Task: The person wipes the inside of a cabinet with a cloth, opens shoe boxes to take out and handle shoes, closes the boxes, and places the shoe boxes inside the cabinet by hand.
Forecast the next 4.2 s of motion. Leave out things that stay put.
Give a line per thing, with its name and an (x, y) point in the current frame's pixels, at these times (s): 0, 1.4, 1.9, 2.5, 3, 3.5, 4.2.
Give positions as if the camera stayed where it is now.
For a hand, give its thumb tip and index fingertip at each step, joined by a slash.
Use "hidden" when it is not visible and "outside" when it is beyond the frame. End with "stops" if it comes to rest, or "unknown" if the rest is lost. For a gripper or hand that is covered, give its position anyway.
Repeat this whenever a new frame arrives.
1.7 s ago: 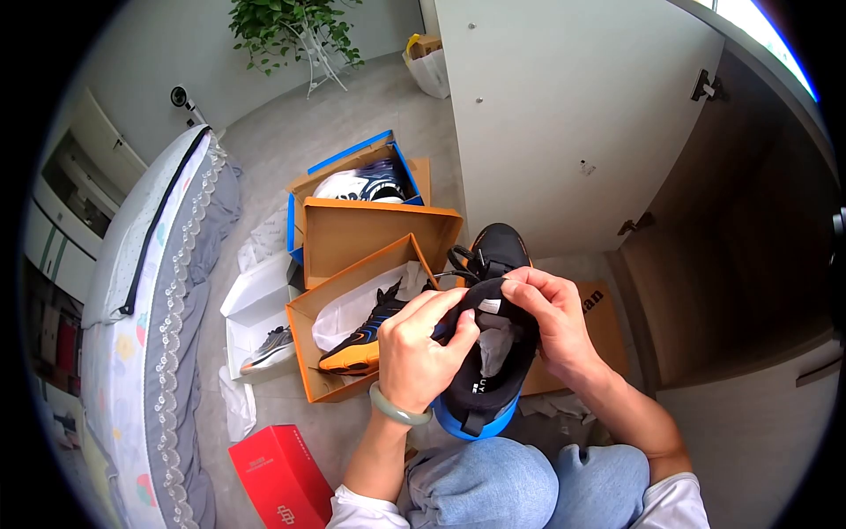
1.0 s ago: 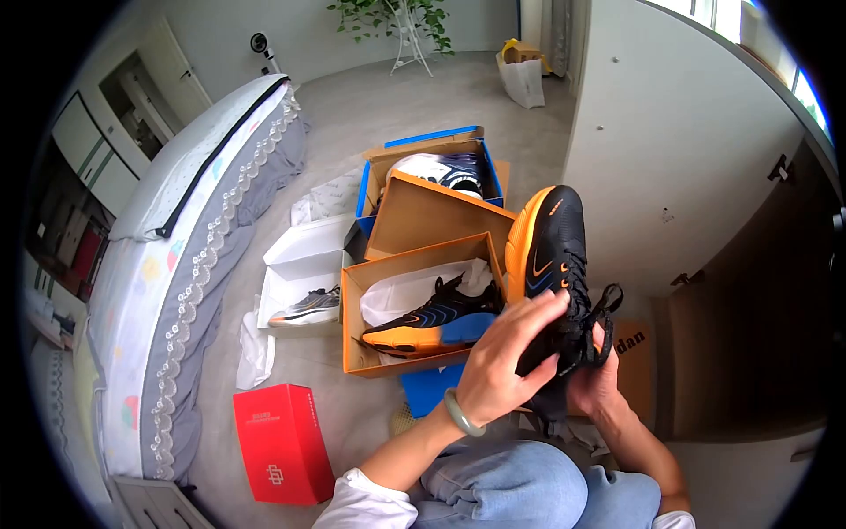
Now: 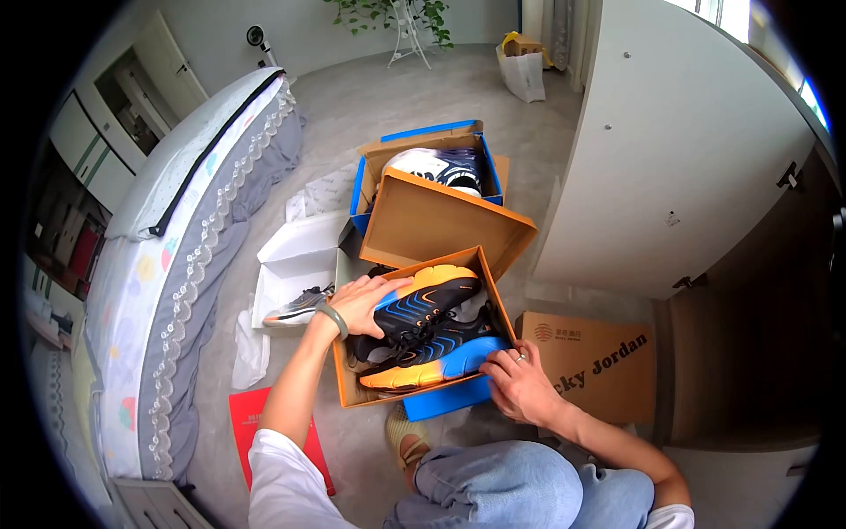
orange and brown shoe box: (426, 317) (424, 320) (413, 322) (413, 340) (413, 343) (416, 345) (460, 348)
left hand: (378, 333)/(405, 280) (340, 279)/(350, 259) (350, 383)/(347, 377) (355, 408)/(352, 403) (332, 394)/(310, 376) (337, 374)/(357, 370) (351, 388)/(370, 362)
right hand: (501, 382)/(485, 367) (503, 388)/(487, 370) (529, 346)/(532, 325) (512, 362)/(517, 358) (508, 364)/(524, 325) (505, 363)/(508, 335) (572, 361)/(570, 315)

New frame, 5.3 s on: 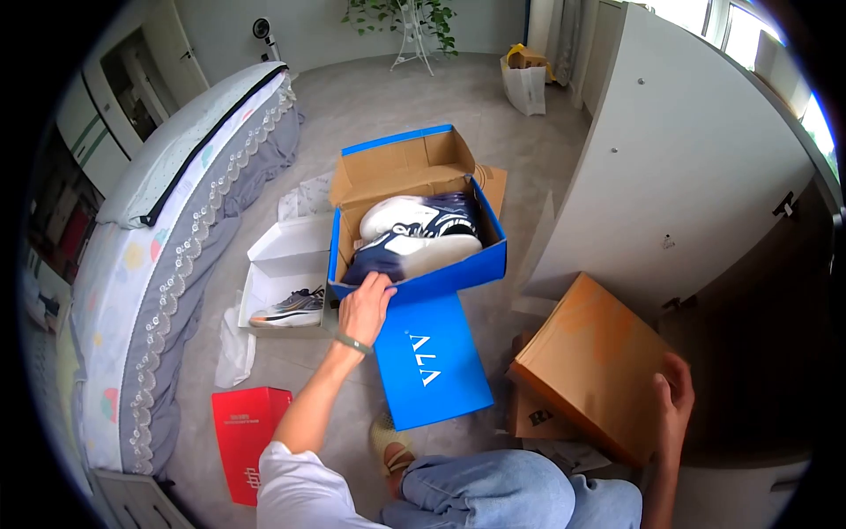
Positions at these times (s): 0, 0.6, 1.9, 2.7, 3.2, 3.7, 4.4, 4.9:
blue shoe box with white swoosh logo: (416, 238) (389, 335) (375, 320) stops
navy and white sneaker: (416, 217) (395, 329) (403, 351) (407, 374) (403, 374) (432, 379) (461, 384) (466, 386)
navy and white sneaker: (412, 257) (359, 381) stops
left hand: (394, 290)/(388, 289) (373, 387)/(365, 383) (325, 294)/(314, 288) (378, 372)/(369, 370) (360, 376)/(357, 372) (422, 377)/(426, 361) (445, 359)/(446, 345) (454, 338)/(453, 327)
right hand: (657, 379)/(666, 358) (467, 398)/(462, 376) (461, 392)/(470, 347) (428, 412)/(476, 355) (426, 419)/(470, 353) (459, 396)/(442, 343) (473, 362)/(471, 347) (473, 342)/(473, 335)

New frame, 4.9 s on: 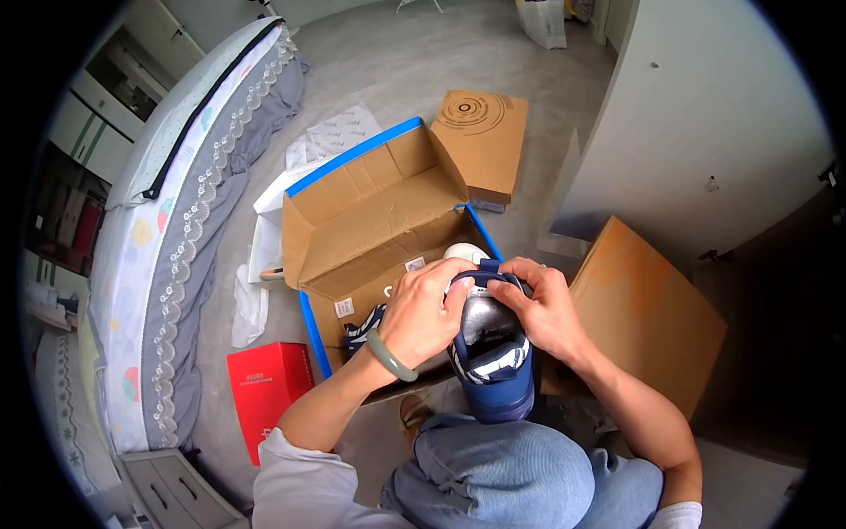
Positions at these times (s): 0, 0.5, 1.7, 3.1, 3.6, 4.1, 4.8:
navy and white sneaker: (486, 337) (490, 334) (485, 336) (399, 247) (379, 273) (384, 248) (407, 320)
left hand: (470, 282)/(470, 269) (468, 280)/(468, 269) (467, 282)/(470, 270) (384, 338)/(364, 273) (340, 323)/(345, 257) (346, 335)/(358, 262) (364, 360)/(350, 260)
right hand: (493, 287)/(493, 278) (481, 314)/(488, 279) (484, 308)/(486, 282) (532, 320)/(523, 265) (537, 307)/(530, 283) (477, 354)/(477, 302) (521, 327)/(484, 293)

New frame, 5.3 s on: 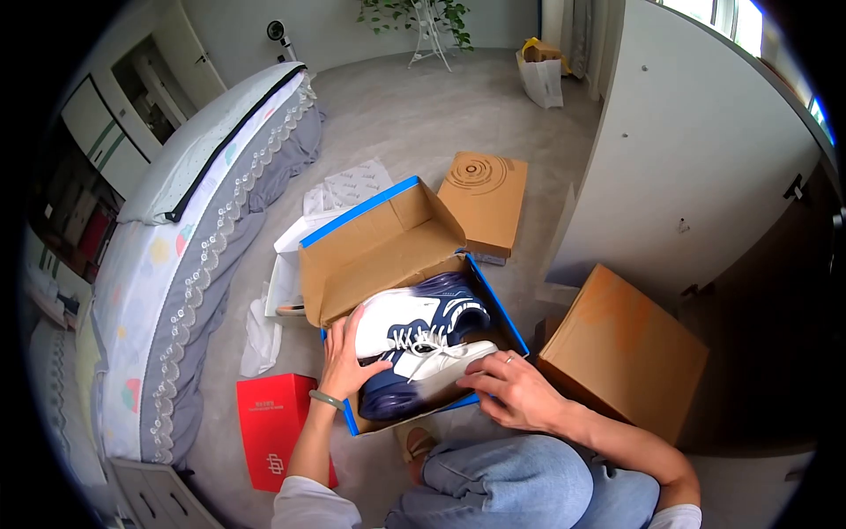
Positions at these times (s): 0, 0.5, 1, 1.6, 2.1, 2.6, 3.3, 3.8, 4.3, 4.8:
blue shoe box with white swoosh logo: (410, 307) (409, 310) (408, 309) (397, 318) (397, 318) (395, 326) (423, 364) (408, 357) (408, 375) (489, 346)
navy and white sneaker: (426, 377) (426, 377) (426, 377) (415, 384) (425, 398) (429, 393) hidden hidden hidden hidden
left hand: (384, 360)/(362, 308) (378, 347)/(364, 305) (408, 340)/(421, 298) (409, 341)/(420, 293) (413, 365)/(417, 319) (308, 328)/(310, 323) (311, 379)/(307, 357) (352, 408)/(353, 398) (353, 437)/(359, 415) (275, 442)/(286, 400)
right hand: (483, 398)/(464, 381) (478, 418)/(456, 407) (472, 420)/(461, 410) (480, 390)/(434, 367) (481, 404)/(458, 372) (517, 352)/(510, 313) (563, 290)/(547, 284) (496, 363)/(505, 324) (497, 354)/(506, 318) (640, 380)/(578, 268)

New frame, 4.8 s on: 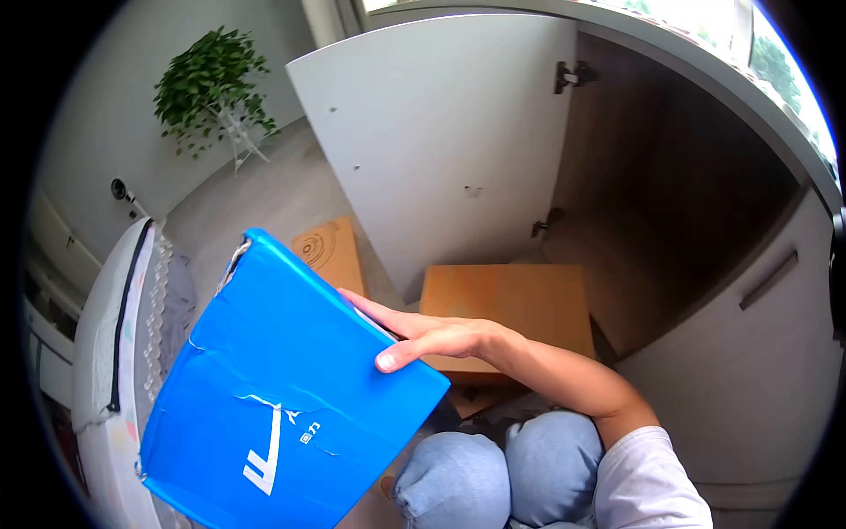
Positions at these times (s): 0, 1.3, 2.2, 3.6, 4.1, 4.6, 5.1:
orange and brown shoe box: (509, 311) (509, 311) (505, 325) (650, 211) (647, 201) (642, 188) (628, 202)
blue shoe box with white swoosh logo: (284, 397) (631, 236) (612, 235) stops
left hand: outside/(253, 504) (467, 361)/(470, 330) (424, 328)/(410, 315) (582, 357)/(583, 348) (481, 383)/(487, 377) (472, 380)/(479, 376) (431, 400)/(427, 389)
right hand: (387, 369)/(348, 303) (620, 245)/(604, 248) (593, 289)/(583, 293) (661, 244)/(664, 249) (662, 207)/(670, 214) (671, 203)/(674, 207) (483, 272)/(484, 252)

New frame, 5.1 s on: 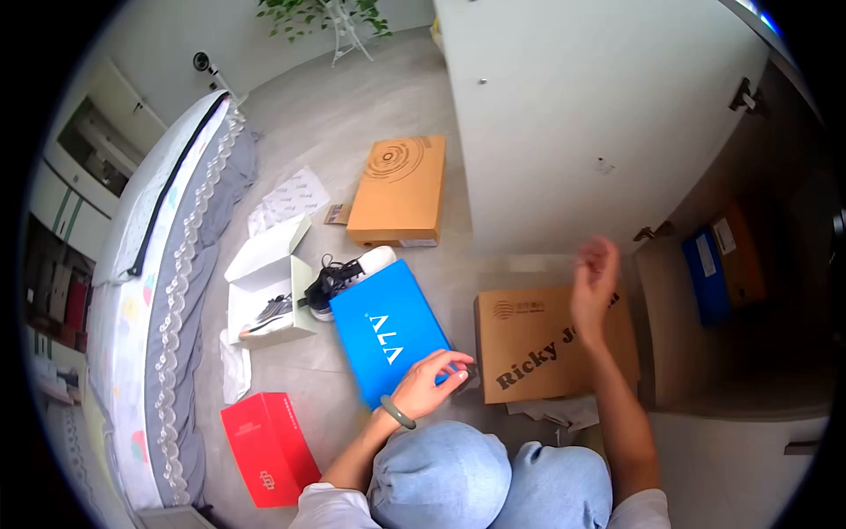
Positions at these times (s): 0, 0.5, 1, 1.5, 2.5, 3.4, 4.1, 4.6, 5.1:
blue V7V shoe box: (393, 333) (387, 332) (379, 339) (374, 343) (373, 322) stops
red shoe box: (268, 450) (268, 450) (268, 450) (272, 450) (281, 401) (298, 377) stops
white and light blue sneaker: hidden hidden hidden hidden (264, 426) (271, 419) (406, 349) (489, 342) (479, 357)
left hand: (466, 380)/(467, 364) (409, 399)/(398, 362) (409, 403)/(393, 362) (259, 495)/(264, 506) (362, 400)/(350, 389) (278, 417)/(264, 430) (391, 403)/(393, 417) (450, 422)/(430, 406) (459, 358)/(471, 339)
right hand: (582, 262)/(592, 241) (436, 350)/(454, 334) (447, 394)/(451, 359) (457, 385)/(455, 363) (464, 386)/(463, 365) (463, 388)/(459, 370) (515, 332)/(500, 269) (601, 302)/(564, 256) (537, 287)/(528, 283)

